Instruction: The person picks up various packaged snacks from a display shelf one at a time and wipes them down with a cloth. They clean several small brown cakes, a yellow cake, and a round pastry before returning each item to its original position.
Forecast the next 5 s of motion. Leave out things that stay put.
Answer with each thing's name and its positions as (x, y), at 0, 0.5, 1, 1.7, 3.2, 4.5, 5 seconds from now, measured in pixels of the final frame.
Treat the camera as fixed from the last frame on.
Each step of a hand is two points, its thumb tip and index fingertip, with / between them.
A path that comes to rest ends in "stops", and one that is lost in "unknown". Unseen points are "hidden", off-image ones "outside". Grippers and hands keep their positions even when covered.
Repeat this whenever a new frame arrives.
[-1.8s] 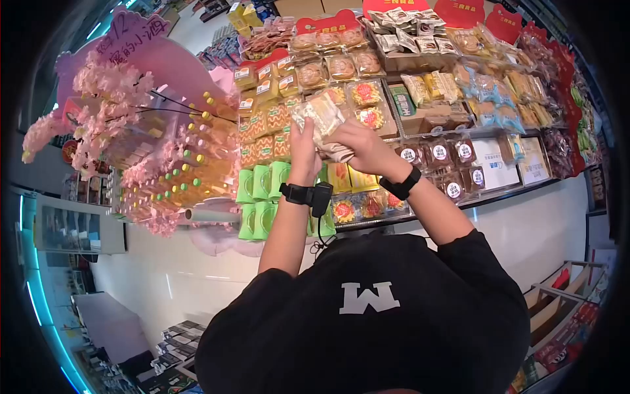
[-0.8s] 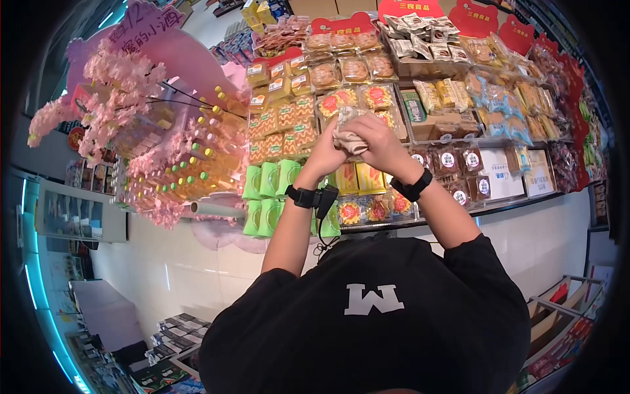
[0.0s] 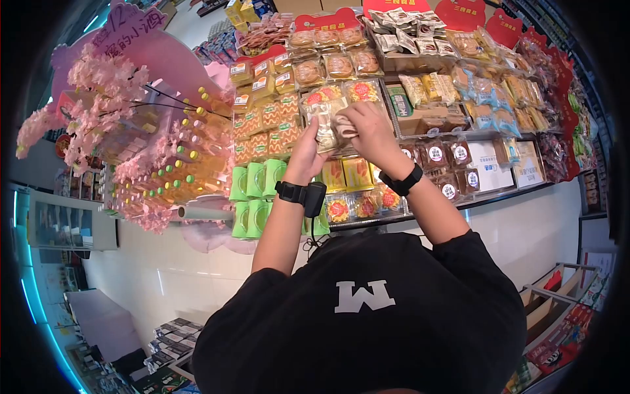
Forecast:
beige striped cloth: (345, 126) (354, 117) (376, 109) (370, 113) (352, 38) (441, 153) (440, 169)
round pastry in clear wrapper: (326, 124) (332, 114) (343, 105) (343, 95) (346, 32) stops
left hand: (314, 118)/(331, 116) (306, 108)/(337, 107) (339, 112)/(336, 104) (329, 96)/(335, 96) (341, 43)/(343, 31) (264, 207)/(264, 204) (259, 261)/(261, 259)
right hand: (351, 133)/(342, 121) (350, 107)/(344, 106) (381, 95)/(371, 95) (365, 104)/(364, 103) (347, 36)/(357, 36) (445, 145)/(443, 145) (443, 158)/(442, 157)

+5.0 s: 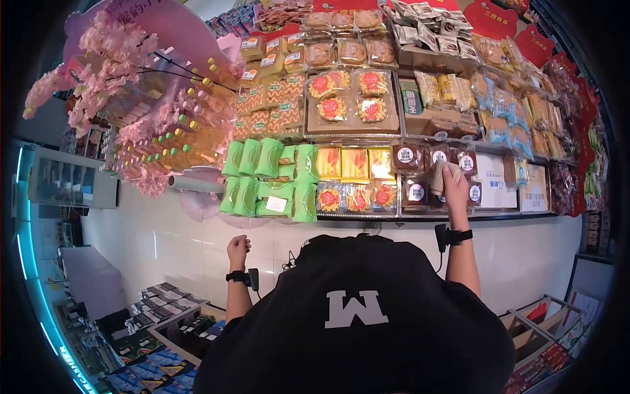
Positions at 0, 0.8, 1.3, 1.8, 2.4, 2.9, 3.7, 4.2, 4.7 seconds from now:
beige striped cloth: (441, 176) (430, 300) (447, 311) (441, 296) (414, 258) (397, 243) (419, 258) (450, 289) (463, 285)
packaged brown cake with round label: hidden (393, 235) (393, 235) (393, 235) (393, 235) (395, 234) (413, 246) (426, 279) (439, 282)
left hand: (243, 238)/(246, 236) (267, 250)/(268, 252) (322, 268)/(324, 266) (364, 262)/(365, 263) (389, 241)/(387, 242) (393, 240)/(391, 234) (415, 249)/(413, 243) (430, 283)/(434, 267) (433, 279)/(452, 259)
right hand: (446, 165)/(446, 164) (437, 296)/(437, 294) (454, 305)/(451, 303) (445, 291)/(441, 289) (415, 256)/(413, 257) (398, 239)/(397, 238) (422, 256)/(421, 254) (452, 286)/(451, 278) (462, 285)/(463, 273)

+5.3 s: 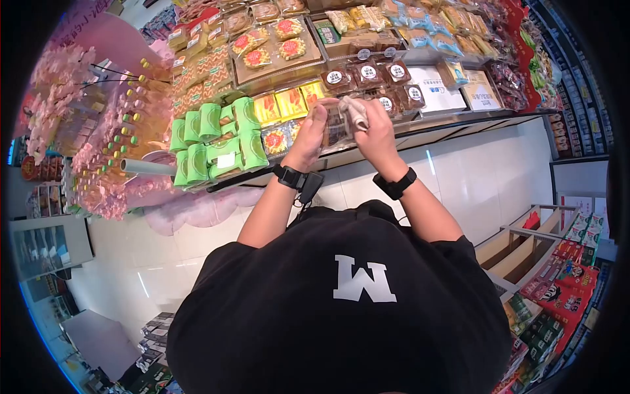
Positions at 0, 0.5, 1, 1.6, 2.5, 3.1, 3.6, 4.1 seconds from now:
beige striped cloth: (353, 113) (326, 108) (341, 95) (384, 91) (371, 77) (378, 84) (395, 81) (385, 90)
packaged brown cake with round label: (335, 122) (318, 98) (331, 90) (354, 87) (348, 82) (359, 82) (361, 82) (362, 87)
left hand: (317, 104)/(338, 103) (293, 84)/(322, 86) (312, 70)/(327, 72) (342, 73)/(351, 73) (359, 89)/(350, 69) (342, 65)/(350, 68) (339, 65)/(350, 67) (362, 82)/(353, 85)
right hand: (351, 121)/(348, 104) (330, 118)/(327, 95) (339, 93)/(341, 80) (388, 77)/(372, 77) (379, 87)/(373, 67) (381, 93)/(379, 76) (392, 75)/(388, 72) (385, 80)/(378, 81)

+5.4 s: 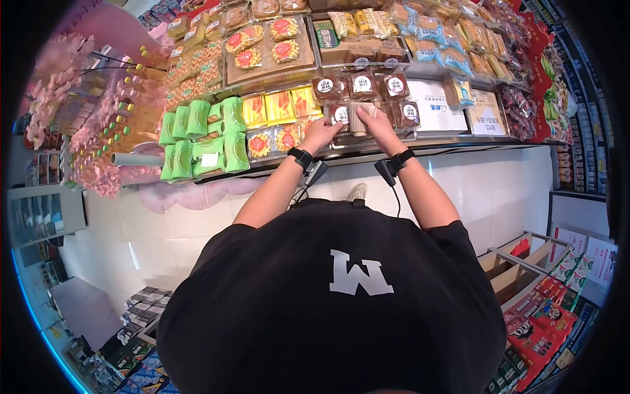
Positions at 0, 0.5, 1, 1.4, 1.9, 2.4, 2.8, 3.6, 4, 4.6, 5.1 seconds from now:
beige striped cloth: (360, 116) (366, 115) (406, 199) (407, 147) (339, 87) (338, 88) (335, 81) (313, 86) (311, 96) (315, 98) (304, 98)
packaged brown cake with round label: (326, 87) (326, 87) (326, 87) (326, 87) (324, 85) (321, 78) (310, 81) (292, 91) (288, 91) (290, 95) (292, 100)
left hand: (343, 125)/(333, 127) (340, 120)/(326, 114) (273, 139)/(276, 142) (296, 115)/(298, 115) (320, 86)/(321, 92) (316, 80)/(317, 83) (310, 77)/(306, 71) (274, 76)/(297, 75) (267, 77)/(289, 75) (291, 84)/(292, 73) (285, 78)/(297, 87)
right hand: (358, 107)/(355, 107) (364, 106)/(358, 107) (405, 192)/(407, 191) (406, 140)/(410, 137) (334, 81)/(332, 83) (334, 83)/(334, 82) (332, 74)/(330, 72) (317, 98)/(314, 77) (316, 106)/(312, 83) (314, 87)/(308, 87) (308, 105)/(303, 87)

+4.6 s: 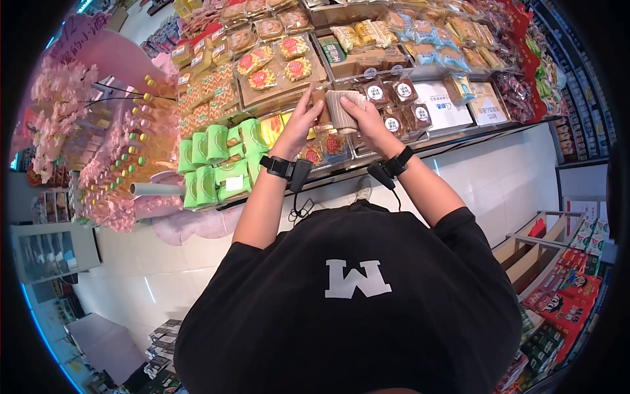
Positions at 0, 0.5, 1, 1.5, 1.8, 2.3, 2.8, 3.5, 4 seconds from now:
beige striped cloth: (343, 109) (334, 110) (352, 92) (361, 97) (344, 89) (344, 94) (348, 102) (355, 94) (372, 93)
packaged brown cake with round label: (321, 108) (321, 114) (321, 106) (333, 100) (331, 108) (321, 100) (322, 104) (328, 105) (333, 102)
left hand: (319, 99)/(315, 88) (309, 93)/(320, 102) (313, 91)/(310, 96) (313, 89)/(328, 87) (317, 91)/(331, 86) (309, 86)/(321, 80) (310, 86)/(311, 83) (328, 94)/(334, 97) (330, 94)/(325, 92)
right hand: (342, 99)/(334, 100) (339, 117)/(333, 100) (348, 97)/(350, 84) (351, 90)/(345, 89) (339, 93)/(344, 81) (336, 99)/(341, 88) (346, 95)/(346, 90) (350, 97)/(353, 84) (370, 86)/(367, 84)

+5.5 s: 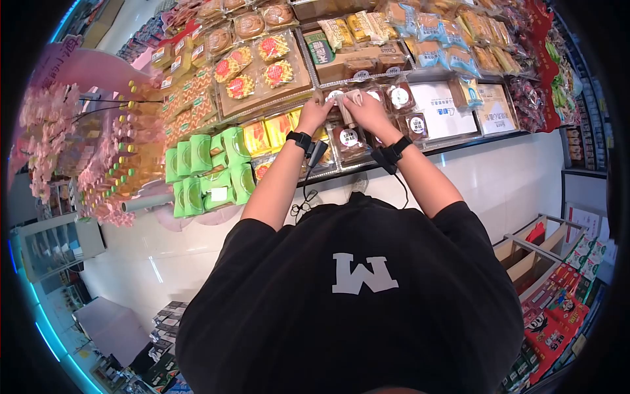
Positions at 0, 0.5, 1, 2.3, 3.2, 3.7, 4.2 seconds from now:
beige striped cloth: (349, 106) (413, 165) (417, 174) (394, 103) (407, 85) (401, 92) (400, 96)
left hand: (333, 100)/(320, 101) (268, 143)/(272, 142) (282, 158)/(286, 156) (369, 96)/(359, 84) unknown
right hand: (343, 99)/(347, 100) (410, 157)/(414, 155) (416, 166)/(417, 164) (392, 93)/(384, 94) (404, 88)/(406, 75) (401, 101)/(402, 82) (400, 87)/(393, 80)

